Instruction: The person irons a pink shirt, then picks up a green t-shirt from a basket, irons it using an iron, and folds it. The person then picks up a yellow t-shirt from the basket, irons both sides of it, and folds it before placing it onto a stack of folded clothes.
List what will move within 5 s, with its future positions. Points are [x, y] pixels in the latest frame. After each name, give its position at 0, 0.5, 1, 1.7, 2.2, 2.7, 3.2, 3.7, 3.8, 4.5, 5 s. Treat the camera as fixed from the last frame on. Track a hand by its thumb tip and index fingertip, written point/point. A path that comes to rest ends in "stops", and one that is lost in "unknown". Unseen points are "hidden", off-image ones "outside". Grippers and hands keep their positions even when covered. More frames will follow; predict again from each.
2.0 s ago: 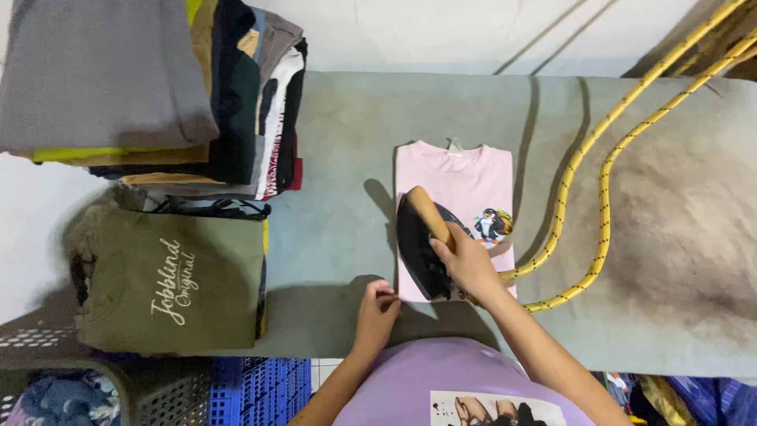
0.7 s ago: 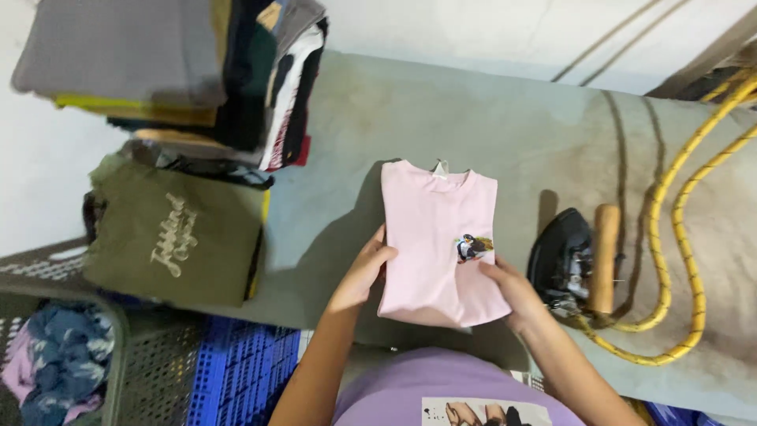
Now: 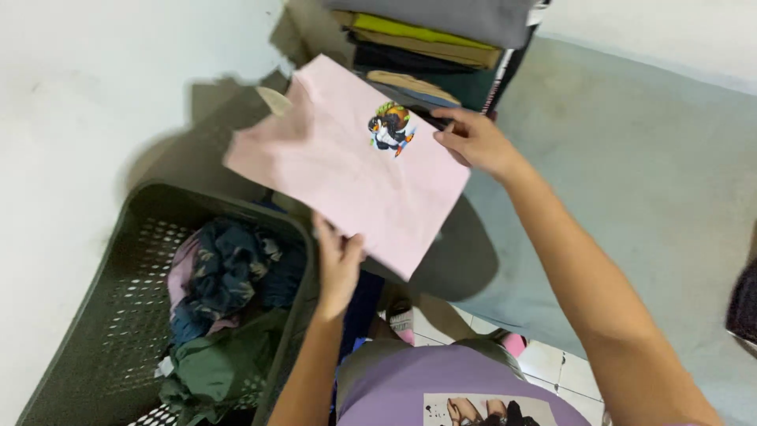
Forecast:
pink t-shirt with penguin print: [352, 163] [360, 167] [371, 178] stops
black iron with wooden handle: [745, 302] [745, 302] [745, 302] [745, 302] [745, 302] [745, 302] [745, 302] outside outside outside outside
green Adidas t-shirt: [222, 367] [222, 367] [222, 367] [265, 338] [401, 236] [495, 263] [753, 155] [650, 211] [629, 210] [730, 211] outside
left hand: [360, 238]/[319, 206] [386, 239]/[370, 220] [294, 258]/[299, 250] [292, 287]/[297, 280] [388, 222]/[390, 176] [396, 222]/[395, 222] [555, 234]/[540, 233] [534, 269]/[546, 234] [505, 278]/[517, 244] [618, 293]/[616, 283] [548, 213]/[558, 216]
right hand: [437, 140]/[433, 120] [432, 144]/[432, 117] [400, 214]/[400, 181] [399, 223]/[395, 192] [419, 233]/[411, 224] [726, 228]/[694, 222] outside outside outside [620, 260]/[638, 239] outside

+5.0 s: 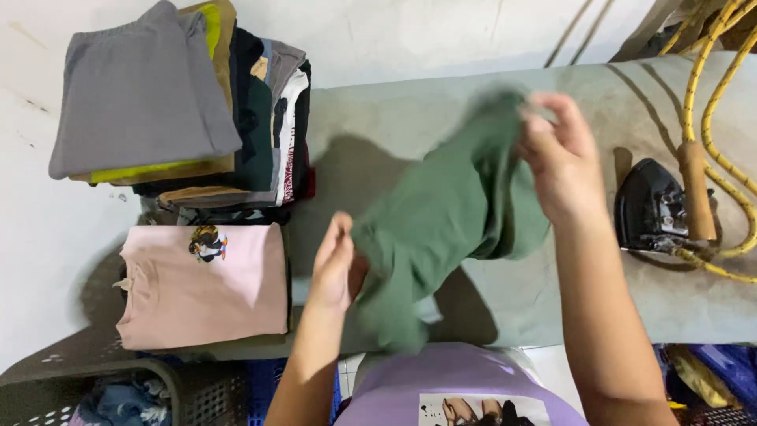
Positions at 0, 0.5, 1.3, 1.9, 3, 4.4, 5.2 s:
green Adidas t-shirt: [450, 213] [463, 208] [527, 225] [494, 208] [524, 211] [482, 228] [564, 213]
left hand: [337, 242]/[346, 240] [393, 247]/[400, 234] [343, 187]/[346, 185] [487, 256]/[477, 251] [377, 174]/[384, 163] [407, 189]/[388, 167] [436, 192]/[431, 201]
right hand: [534, 127]/[534, 109] [416, 265]/[433, 246] [676, 171]/[662, 168] [490, 241]/[493, 208] [616, 164]/[616, 148] [515, 203]/[486, 209] [645, 144]/[620, 151]

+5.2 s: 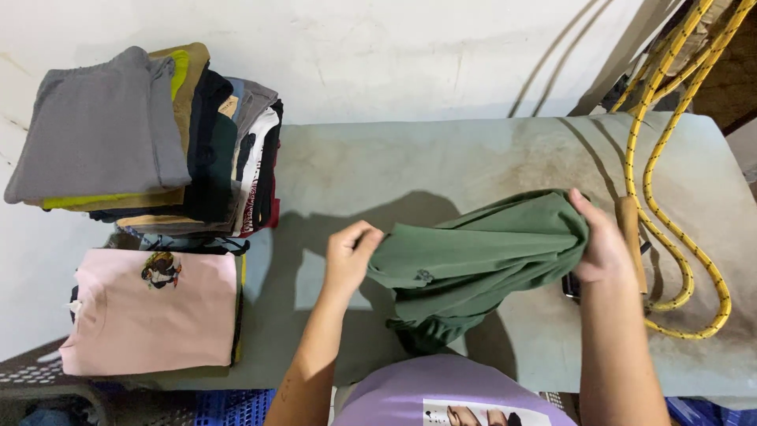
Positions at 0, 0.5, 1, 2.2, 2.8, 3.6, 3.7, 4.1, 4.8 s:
green Adidas t-shirt: [473, 260] [440, 263] [428, 264] [395, 213] [398, 250] [403, 238] [394, 233] [381, 239] [416, 263]
left hand: [378, 229]/[375, 238] [381, 228]/[388, 235] [365, 220]/[362, 219] [250, 213]/[252, 207] [320, 291]/[311, 250] [222, 285]/[212, 280] [247, 272]/[231, 261] [425, 245]/[414, 216] [395, 201]/[386, 193]
right hand: [572, 195]/[553, 199] [453, 242]/[467, 233] [459, 236]/[455, 236] [623, 195]/[638, 161] [431, 225]/[431, 210] [518, 183]/[539, 174] [503, 190]/[542, 178] [463, 209]/[449, 208] [475, 236]/[452, 235]

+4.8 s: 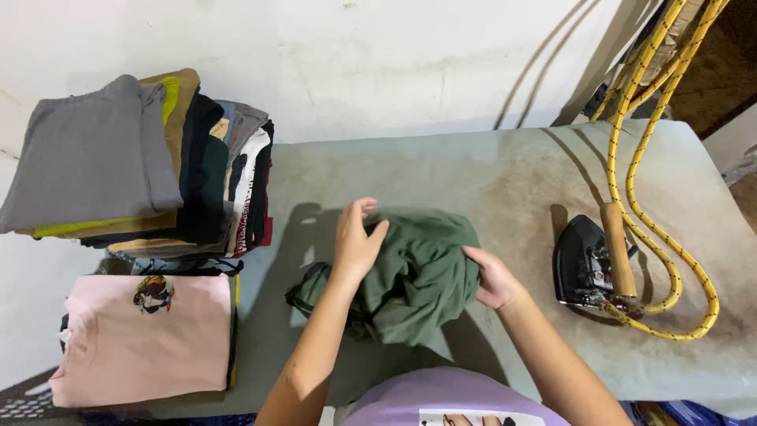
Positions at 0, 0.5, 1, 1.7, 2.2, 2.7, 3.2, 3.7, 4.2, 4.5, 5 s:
green Adidas t-shirt: [408, 275] [417, 256] [414, 255] [490, 271] [489, 266] [507, 260] [405, 267] [442, 169] [426, 215] [424, 217] [411, 213]
left hand: [384, 214]/[375, 206] [414, 270]/[418, 260] [283, 208]/[304, 207] [417, 247]/[427, 229] [403, 266]/[409, 267] [436, 285]/[439, 263] [250, 239]/[257, 225] [260, 198]/[243, 189] [429, 313]/[427, 296] [429, 320]/[421, 309] [389, 268]/[385, 255]
right hand: [465, 245]/[443, 245] [497, 222]/[446, 221] [591, 210]/[585, 198] [449, 252]/[448, 237] [505, 196]/[491, 208] [450, 246]/[435, 235] [514, 250]/[520, 244] [505, 229]/[541, 206] [482, 279]/[477, 255] [508, 251]/[507, 242] [444, 290]/[439, 260]

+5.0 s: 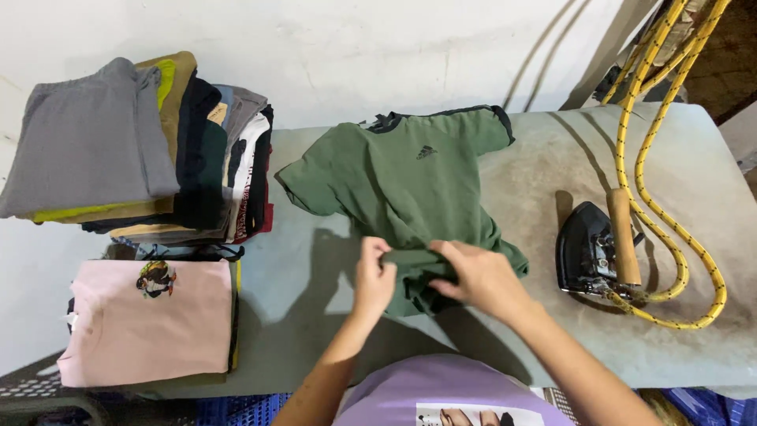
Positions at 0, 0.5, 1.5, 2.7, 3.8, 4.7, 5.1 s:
green Adidas t-shirt: [412, 201] [431, 216] [422, 287] [420, 282] [417, 251] [418, 230] [433, 240]
left hand: [389, 257]/[385, 244] [360, 297]/[349, 265] [288, 282]/[277, 278] [315, 212]/[308, 213] [199, 150]/[184, 163] [400, 346]/[406, 320] [349, 326]/[350, 310]
right hand: [443, 279]/[439, 249] [612, 227]/[615, 218] [528, 232]/[522, 227] [483, 195]/[486, 185] [606, 142]/[607, 136] [509, 339]/[502, 324] [609, 352]/[609, 323]

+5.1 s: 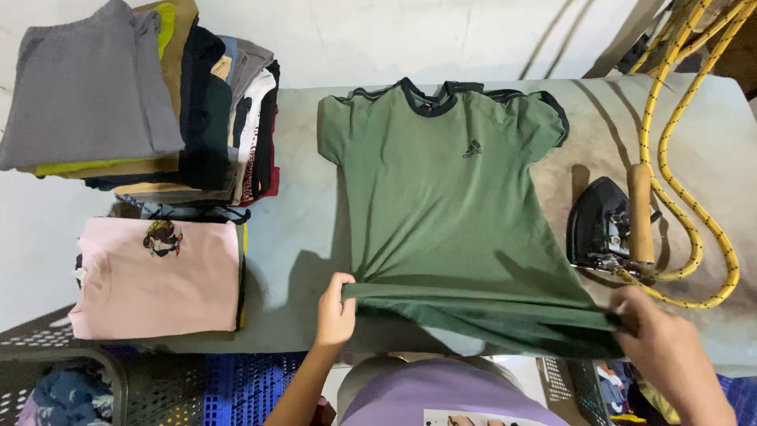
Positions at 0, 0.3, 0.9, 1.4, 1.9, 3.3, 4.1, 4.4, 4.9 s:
green Adidas t-shirt: [444, 215] [448, 221] [442, 228] [437, 242] [437, 253] [462, 315] [440, 112] [436, 189] [438, 231]
left hand: [354, 297]/[356, 281] [338, 305]/[338, 280] [307, 331]/[309, 311] [315, 273]/[320, 275] [311, 269]/[328, 275] [197, 297]/[214, 279] [275, 168]/[267, 159] [322, 252]/[318, 247] [318, 289]/[318, 290]
right hand: [616, 334]/[619, 306] [714, 329]/[714, 324] [632, 369]/[628, 354] [554, 259]/[553, 252] [563, 263]/[557, 268] [695, 289]/[669, 283] [630, 132]/[634, 143] [570, 246]/[565, 255] [624, 238]/[641, 238]

